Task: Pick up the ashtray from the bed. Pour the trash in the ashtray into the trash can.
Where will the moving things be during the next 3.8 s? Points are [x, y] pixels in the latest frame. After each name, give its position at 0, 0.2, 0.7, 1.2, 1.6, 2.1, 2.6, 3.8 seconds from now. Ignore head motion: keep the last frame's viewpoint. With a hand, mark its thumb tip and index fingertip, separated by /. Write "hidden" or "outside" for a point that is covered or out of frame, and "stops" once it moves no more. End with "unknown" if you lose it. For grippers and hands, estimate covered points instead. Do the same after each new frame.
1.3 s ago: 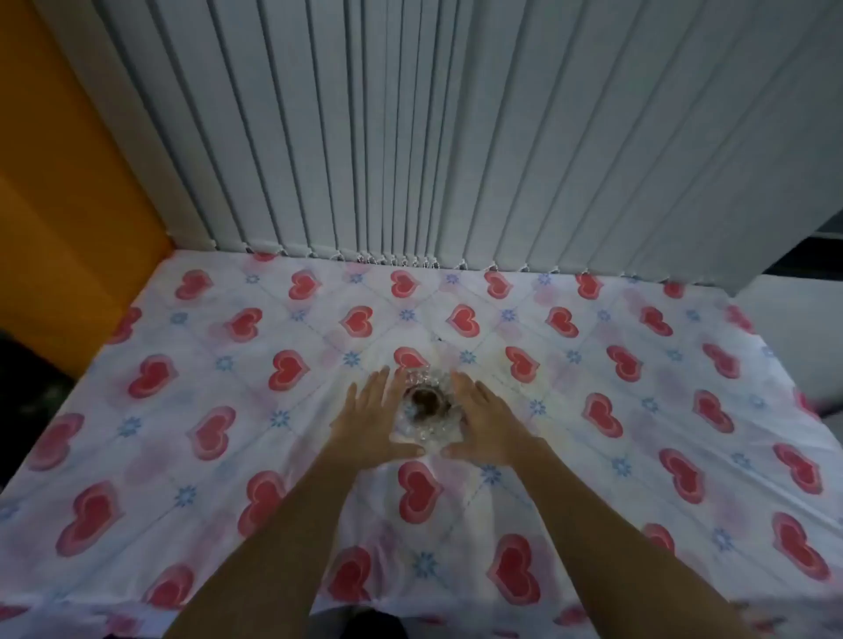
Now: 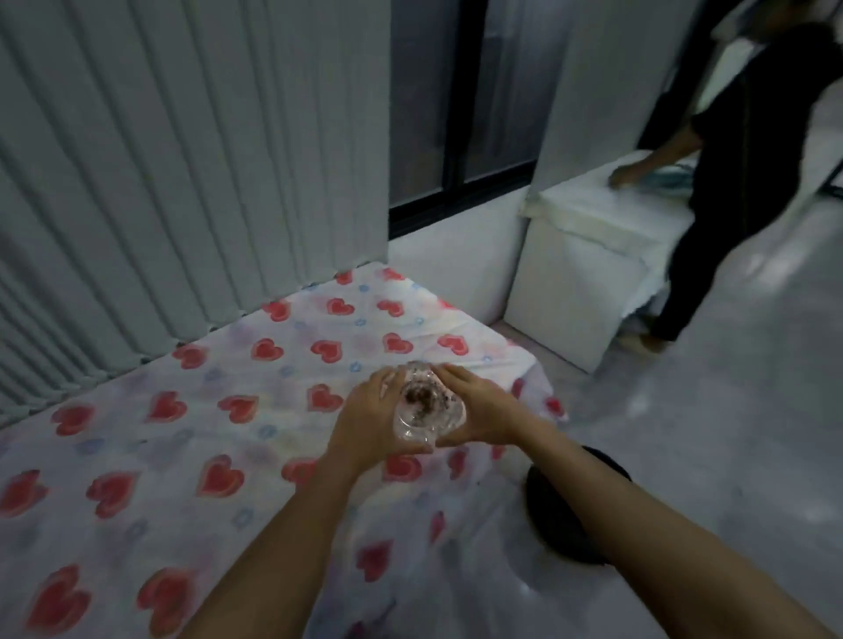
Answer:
clear glass ashtray: [427, 403] [546, 424] [651, 500] [600, 513] [600, 510] [598, 512] [598, 519] [648, 503]
left hand: [434, 452]/[404, 381] [552, 474]/[518, 396] [652, 541]/[633, 467] [599, 535]/[596, 482] [573, 529]/[560, 487] [577, 526]/[559, 489] [580, 525]/[561, 481] [617, 526]/[605, 472]
right hand: [435, 444]/[430, 362] [551, 470]/[556, 383] [644, 540]/[675, 473] [617, 506]/[602, 502] [615, 510]/[610, 510] [614, 521]/[610, 517] [610, 524]/[606, 520] [657, 506]/[657, 503]

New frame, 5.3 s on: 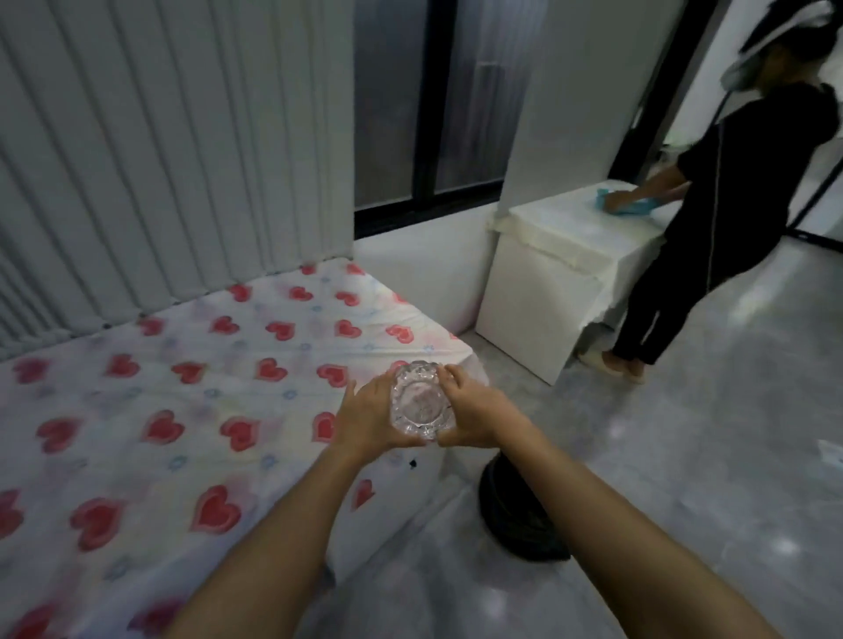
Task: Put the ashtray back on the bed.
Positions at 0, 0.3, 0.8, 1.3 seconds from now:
clear glass ashtray: [421, 401] [328, 395] [155, 414] [120, 436]
left hand: [435, 439]/[403, 366] [339, 432]/[300, 366] [170, 444]/[110, 392] [131, 461]/[79, 418]
right hand: [435, 444]/[444, 362] [340, 428]/[338, 352] [170, 440]/[165, 370] [133, 460]/[134, 397]

